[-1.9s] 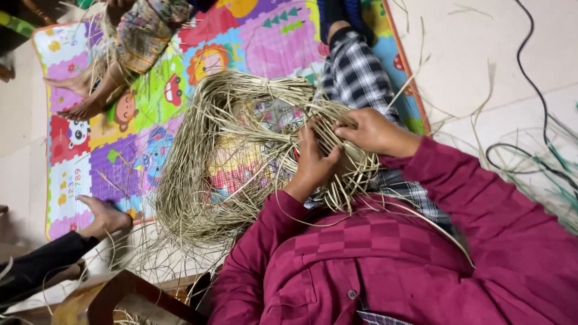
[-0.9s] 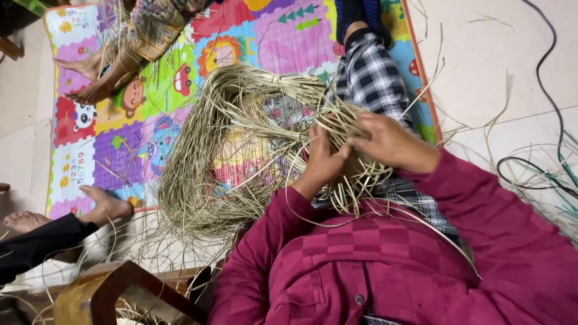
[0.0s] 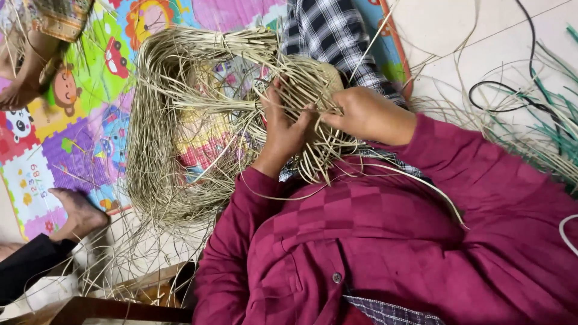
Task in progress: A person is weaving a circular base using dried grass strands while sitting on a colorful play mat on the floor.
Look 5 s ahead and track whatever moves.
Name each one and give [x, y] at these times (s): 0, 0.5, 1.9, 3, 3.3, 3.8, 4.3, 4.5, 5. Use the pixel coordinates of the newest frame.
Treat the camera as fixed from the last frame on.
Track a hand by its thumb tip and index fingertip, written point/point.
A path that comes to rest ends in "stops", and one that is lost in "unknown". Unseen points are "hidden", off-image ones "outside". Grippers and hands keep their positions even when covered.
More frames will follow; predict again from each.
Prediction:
left hand: [315, 106]/[282, 76] [314, 104]/[287, 76] [306, 106]/[285, 80] [311, 106]/[273, 79] [312, 108]/[277, 81] [307, 111]/[273, 81] [310, 112]/[280, 88] [308, 112]/[275, 91] [306, 107]/[282, 78]
right hand: [328, 116]/[340, 115] [333, 116]/[346, 130] [309, 111]/[324, 111] [323, 117]/[336, 115] [315, 114]/[329, 126] [287, 84]/[289, 83] [299, 106]/[312, 106] [296, 105]/[311, 102] [329, 129]/[330, 119]

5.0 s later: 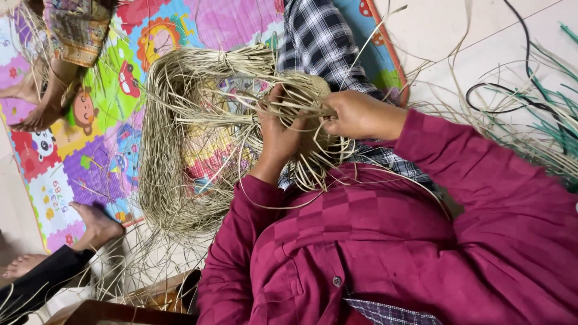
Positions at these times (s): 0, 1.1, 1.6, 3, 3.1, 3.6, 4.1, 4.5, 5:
partly woven round grass basket with loose strands: [305, 111] [310, 116] [311, 117] [311, 120] [312, 121] [306, 120] [310, 116] stops
left hand: [308, 111]/[284, 84] [309, 110]/[271, 81] [310, 114]/[270, 83] [305, 116]/[272, 99] [304, 115]/[266, 99] [295, 110]/[270, 96] [308, 107]/[271, 87] stops
right hand: [330, 131]/[330, 121] [324, 109]/[330, 111] [307, 102]/[312, 106] [307, 109]/[306, 105] [305, 108]/[306, 105] [311, 115]/[320, 112] [323, 101]/[319, 96] [321, 115]/[331, 117] [315, 104]/[320, 109]

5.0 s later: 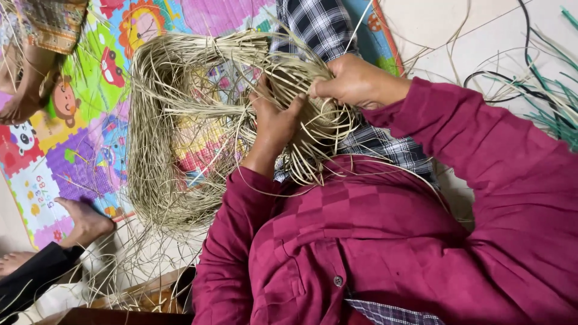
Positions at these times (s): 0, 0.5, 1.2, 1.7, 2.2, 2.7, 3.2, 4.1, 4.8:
left hand: [304, 97]/[263, 76] [304, 93]/[261, 78] [303, 95]/[259, 76] [304, 99]/[268, 78] [303, 97]/[271, 79] [310, 98]/[276, 80] [306, 95]/[266, 81] [304, 95]/[264, 75] [315, 109]/[268, 81]
right hand: [315, 92]/[320, 97] [295, 86]/[302, 87] [304, 80]/[308, 81] [305, 91]/[306, 89] [296, 84]/[302, 81] [321, 106]/[318, 101] [318, 104]/[334, 101] [381, 33]/[369, 15] [318, 94]/[317, 65]

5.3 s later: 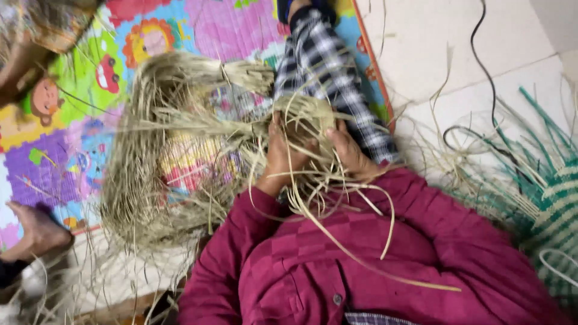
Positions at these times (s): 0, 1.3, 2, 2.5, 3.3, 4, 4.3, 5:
partly woven round grass basket with loose strands: [309, 128] [298, 123] [295, 133] [307, 124] [301, 125] [304, 134] stops
left hand: [317, 141]/[276, 110] [314, 136]/[270, 104] [310, 135]/[279, 103] [318, 134]/[282, 107] [312, 134]/[287, 105] [306, 134]/[293, 111] [311, 135]/[288, 113] [314, 135]/[293, 109]
right hand: [326, 123]/[328, 100] [314, 143]/[308, 139] [311, 115]/[313, 108] [328, 145]/[327, 141] [319, 141]/[320, 143] [286, 105]/[294, 108] [310, 120]/[308, 122] [305, 122]/[309, 122]

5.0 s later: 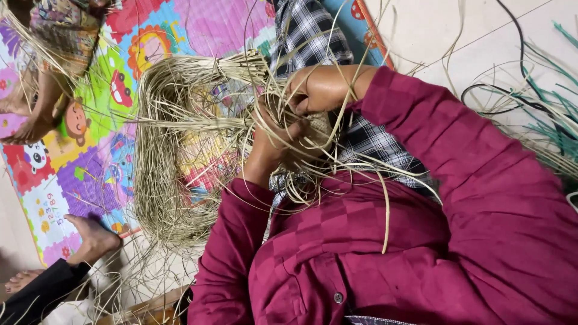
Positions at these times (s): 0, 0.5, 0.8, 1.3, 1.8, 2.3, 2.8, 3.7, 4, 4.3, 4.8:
left hand: [311, 128]/[287, 104] [311, 126]/[287, 105] [302, 123]/[288, 103] [309, 117]/[283, 103] [312, 117]/[269, 95] [306, 119]/[273, 98] [304, 117]/[279, 94] [317, 122]/[281, 100] [316, 123]/[280, 101] [318, 122]/[281, 102] [320, 122]/[277, 98]
right hand: [299, 116]/[304, 114] [290, 113]/[294, 110] [311, 131]/[317, 125] [313, 126]/[323, 114] [305, 112]/[306, 112] [293, 112]/[294, 116] [292, 94]/[295, 94] [302, 101]/[305, 103] [303, 105]/[298, 100] [301, 108]/[305, 107] [304, 103]/[305, 103]

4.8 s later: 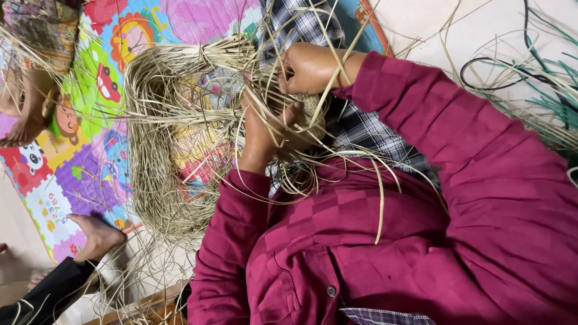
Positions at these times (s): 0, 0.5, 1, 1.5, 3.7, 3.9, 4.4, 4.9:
partly woven round grass basket with loose strands: [294, 108] [293, 108] [293, 110] [293, 105] [282, 98] [284, 99] [281, 100] [284, 106]
left hand: [304, 106]/[260, 85] [304, 106]/[266, 91] [304, 106]/[269, 90] [297, 101]/[266, 84] [295, 89]/[250, 80] [295, 87]/[249, 77] [287, 88]/[242, 75] [285, 92]/[234, 78]
right hand: [287, 88]/[288, 88] [284, 86]/[280, 76] [297, 98]/[295, 101] [288, 94]/[281, 92] [501, 43]/[502, 32] [303, 162]/[279, 158] [328, 97]/[316, 88] [434, 78]/[430, 46]

